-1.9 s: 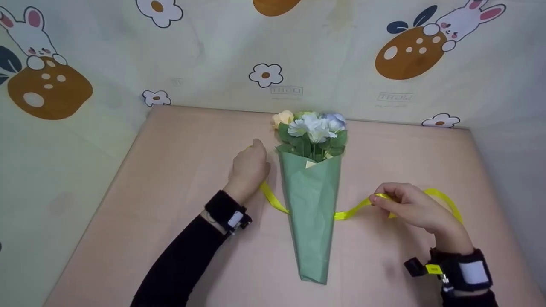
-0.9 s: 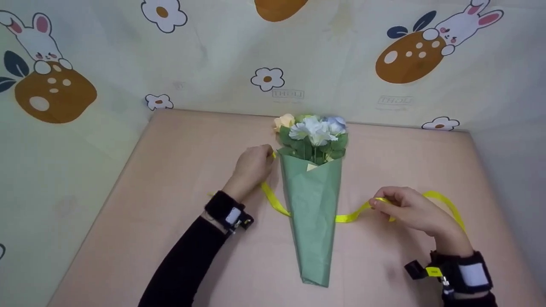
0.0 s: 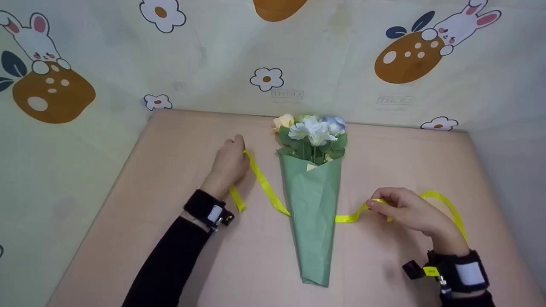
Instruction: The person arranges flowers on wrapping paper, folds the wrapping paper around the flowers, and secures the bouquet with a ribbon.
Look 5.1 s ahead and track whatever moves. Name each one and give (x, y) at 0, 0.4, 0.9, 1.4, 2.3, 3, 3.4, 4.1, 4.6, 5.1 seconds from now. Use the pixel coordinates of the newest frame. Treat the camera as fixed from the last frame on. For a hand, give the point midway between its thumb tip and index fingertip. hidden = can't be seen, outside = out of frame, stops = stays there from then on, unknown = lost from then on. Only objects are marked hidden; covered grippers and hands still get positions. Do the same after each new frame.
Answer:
yellow satin ribbon: (344, 219) (345, 219) (345, 218) (344, 215) (347, 215) (346, 200) (348, 195) (345, 190) (344, 184) (344, 185)
left hand: (239, 152) (249, 157) (257, 151) (270, 159) (290, 155) (327, 172) (327, 166) (347, 198) (340, 194) (338, 184)
right hand: (366, 211) (366, 210) (368, 209) (373, 210) (379, 204) (352, 191) (350, 187) (345, 180) (364, 172) (361, 175)

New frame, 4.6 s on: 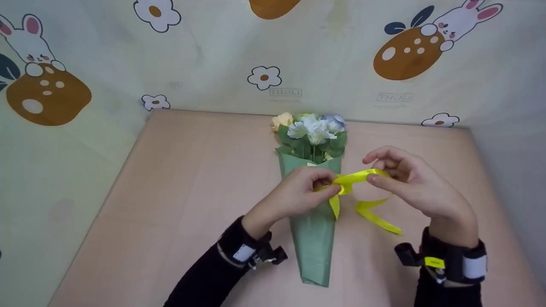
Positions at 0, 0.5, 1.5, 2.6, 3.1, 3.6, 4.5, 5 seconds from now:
yellow satin ribbon: (343, 183) (343, 184) (343, 195) (332, 178) (329, 179) (329, 180) (325, 174) (325, 174)
left hand: (338, 193) (337, 184) (339, 200) (320, 175) (320, 166) (321, 190) (311, 193) (301, 189)
right hand: (363, 171) (359, 174) (351, 154) (332, 181) (329, 183) (333, 179) stops

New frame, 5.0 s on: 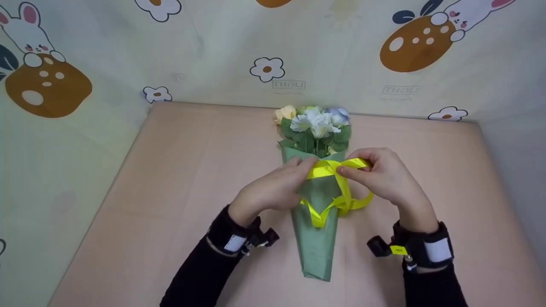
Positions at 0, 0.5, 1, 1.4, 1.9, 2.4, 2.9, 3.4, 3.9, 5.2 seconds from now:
yellow satin ribbon: (328, 169) (329, 165) (331, 169) (331, 169) (331, 170) (322, 199) (320, 201) (322, 206) (316, 210) (319, 211)
left hand: (304, 183) (298, 172) (317, 209) (314, 215) (253, 178) unknown
right hand: (336, 171) (337, 170) (334, 170) (334, 169) (343, 173) (384, 204) (351, 223) (369, 213) (385, 222) (343, 215)

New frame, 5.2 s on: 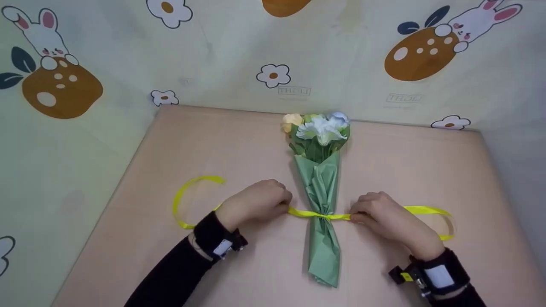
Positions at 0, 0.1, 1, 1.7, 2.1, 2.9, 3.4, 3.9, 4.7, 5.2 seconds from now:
left hand: (281, 210) (280, 210) (271, 220) (262, 221) (257, 226) (268, 176) (277, 162) (316, 161) (314, 173) (316, 179)
right hand: (347, 221) (345, 219) (348, 224) (343, 219) (346, 216) (362, 210) (374, 214) (407, 189) unknown

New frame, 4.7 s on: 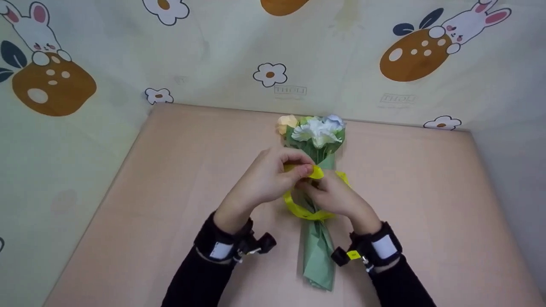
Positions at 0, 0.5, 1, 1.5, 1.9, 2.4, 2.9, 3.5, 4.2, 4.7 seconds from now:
yellow satin ribbon: (312, 213) (314, 212) (315, 212) (315, 201) (314, 196) (318, 197) (315, 196) (314, 198) (313, 210) (316, 212)
left hand: (311, 172) (314, 177) (320, 182) (311, 178) (278, 183) (292, 150) (243, 112) (314, 180) (322, 179) (329, 181)

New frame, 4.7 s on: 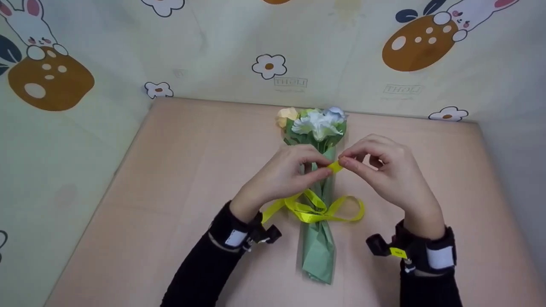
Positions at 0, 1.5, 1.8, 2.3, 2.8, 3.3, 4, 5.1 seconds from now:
left hand: (328, 175) (325, 194) (325, 192) (325, 194) (325, 193) (325, 193) (322, 202) (306, 201)
right hand: (339, 163) (360, 231) (323, 220) (310, 214) (317, 213) (335, 206) (321, 216) (340, 202)

